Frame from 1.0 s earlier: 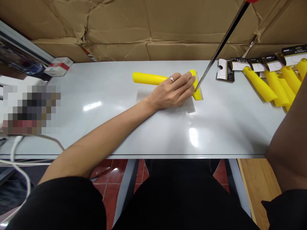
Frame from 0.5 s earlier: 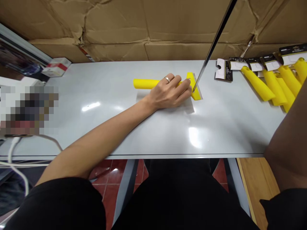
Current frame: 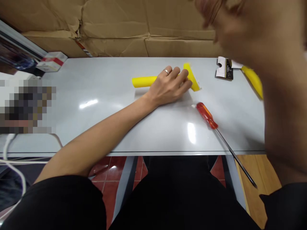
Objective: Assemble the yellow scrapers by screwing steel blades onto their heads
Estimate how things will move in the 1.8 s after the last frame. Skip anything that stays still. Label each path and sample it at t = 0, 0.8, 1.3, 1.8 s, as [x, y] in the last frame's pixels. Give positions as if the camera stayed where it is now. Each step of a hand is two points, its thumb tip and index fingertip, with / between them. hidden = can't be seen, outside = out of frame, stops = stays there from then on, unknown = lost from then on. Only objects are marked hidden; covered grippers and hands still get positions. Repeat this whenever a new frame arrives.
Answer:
yellow scraper: [166, 81] [169, 85] stops
red-handled screwdriver: [220, 134] [220, 134] [236, 37] hidden
left hand: [184, 86]/[184, 85] [182, 82]/[189, 85] [184, 83]/[183, 92] [187, 85]/[183, 92]
right hand: [199, 42]/[198, 41] [212, 95]/[216, 84] [225, 70]/[228, 35] [213, 12]/outside

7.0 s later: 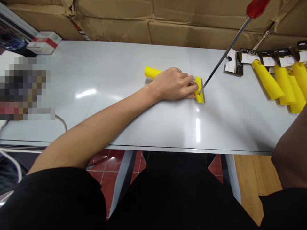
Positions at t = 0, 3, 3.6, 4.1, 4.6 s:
yellow scraper: [175, 82] [171, 68] [174, 55] [167, 47] outside
red-handled screwdriver: hidden [221, 85] [217, 91] stops
black and white card sleeve: [234, 63] [234, 63] [226, 54] [246, 25] [184, 74]
left hand: [196, 95]/[189, 91] [193, 66]/[194, 62] [204, 41]/[190, 33] [191, 25]/[178, 30] outside

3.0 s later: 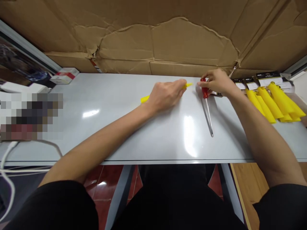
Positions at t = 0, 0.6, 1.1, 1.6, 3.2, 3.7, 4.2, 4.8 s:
yellow scraper: [167, 93] [168, 86] [162, 81] [151, 50] [185, 73] [193, 92] [207, 74] [187, 99]
black and white card sleeve: [215, 91] [207, 82] [215, 67] [176, 102] [203, 74] [189, 73] [173, 72] [170, 86]
left hand: [183, 91]/[184, 88] [188, 78]/[179, 73] [179, 69]/[170, 72] [151, 38]/[154, 35] [175, 61]/[149, 30] [191, 87]/[193, 88] [173, 64]/[165, 46] [172, 80]/[175, 74]
right hand: [197, 85]/[200, 83] [208, 88]/[211, 86] [216, 77]/[223, 61] [191, 105]/[179, 106] [211, 84]/[206, 79] [202, 97]/[194, 86] [232, 79]/[235, 68] [194, 113]/[184, 89]

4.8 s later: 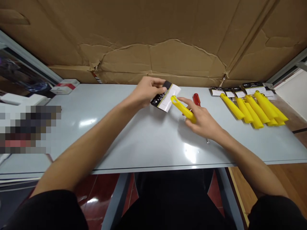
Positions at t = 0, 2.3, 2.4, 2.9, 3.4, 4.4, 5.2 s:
yellow scraper: [181, 107] [221, 106] [221, 106] [216, 107] [212, 107] [157, 104] [146, 96]
red-handled screwdriver: [199, 107] [199, 107] [199, 107] [199, 107] [197, 116] [149, 110] [137, 110]
black and white card sleeve: [166, 96] [215, 91] [215, 91] [208, 91] [201, 91] [151, 85] [144, 79]
bunch of packaged yellow scrapers: [252, 105] hidden hidden hidden [233, 105] [182, 101] [180, 99]
yellow scraper: [265, 105] hidden hidden hidden [245, 102] [195, 101] [192, 100]
black and white card sleeve: [254, 88] hidden hidden hidden [238, 86] [191, 85] [188, 83]
left hand: [167, 91]/[170, 85] [178, 113]/[182, 111] [178, 113]/[182, 111] [178, 113]/[182, 111] [195, 124]/[202, 115] [160, 101]/[154, 101] [147, 92]/[144, 93]

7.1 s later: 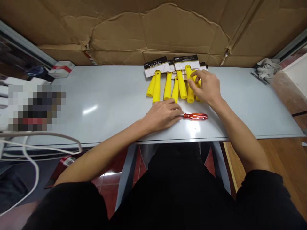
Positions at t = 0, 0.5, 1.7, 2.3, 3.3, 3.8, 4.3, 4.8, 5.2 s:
red-handled screwdriver: [185, 116] [179, 117] [178, 119] [178, 119] [174, 158] [183, 104] [169, 108] [171, 108] [169, 105]
yellow scraper: [190, 77] [190, 76] [190, 78] [179, 81] [170, 68] [146, 50] [144, 65] [150, 71] [152, 62]
black and white card sleeve: [186, 63] [186, 62] [192, 83] [179, 85] [166, 75] [146, 57] [145, 65] [152, 71] [155, 64]
left hand: [179, 113]/[182, 113] [192, 125]/[197, 120] [175, 84]/[180, 75] [182, 90]/[171, 86] [173, 79]/[162, 74] [153, 57]/[142, 57] [147, 57]/[141, 63] [155, 65]/[150, 70] [157, 61]/[154, 63]
right hand: [190, 81]/[192, 77] [193, 85]/[187, 76] [202, 71]/[196, 83] [180, 89]/[183, 93] [174, 166]/[178, 166] [182, 127]/[177, 131] [165, 109]/[161, 113] [168, 108]/[163, 112] [171, 83]/[172, 73]

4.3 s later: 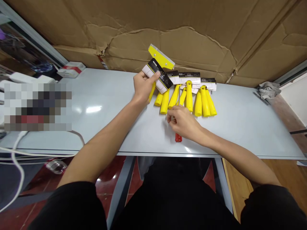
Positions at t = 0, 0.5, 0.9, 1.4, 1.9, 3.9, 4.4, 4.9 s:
yellow scraper: [157, 75] [161, 82] [167, 74] [190, 85] [228, 66] hidden [134, 86] [142, 93]
black and white card sleeve: [157, 75] [163, 82] [168, 76] [187, 93] [200, 85] [247, 81] [244, 90] hidden
left hand: [163, 70]/[154, 73] [168, 77]/[162, 81] [174, 75]/[168, 76] [194, 95]/[185, 88] [187, 93]/[178, 79] unknown
right hand: [174, 120]/[169, 124] [176, 119]/[170, 123] [184, 97]/[185, 87] [201, 84]/[200, 96] [249, 68]/[238, 68] [255, 74]/[263, 71] [242, 96]/[242, 98] unknown

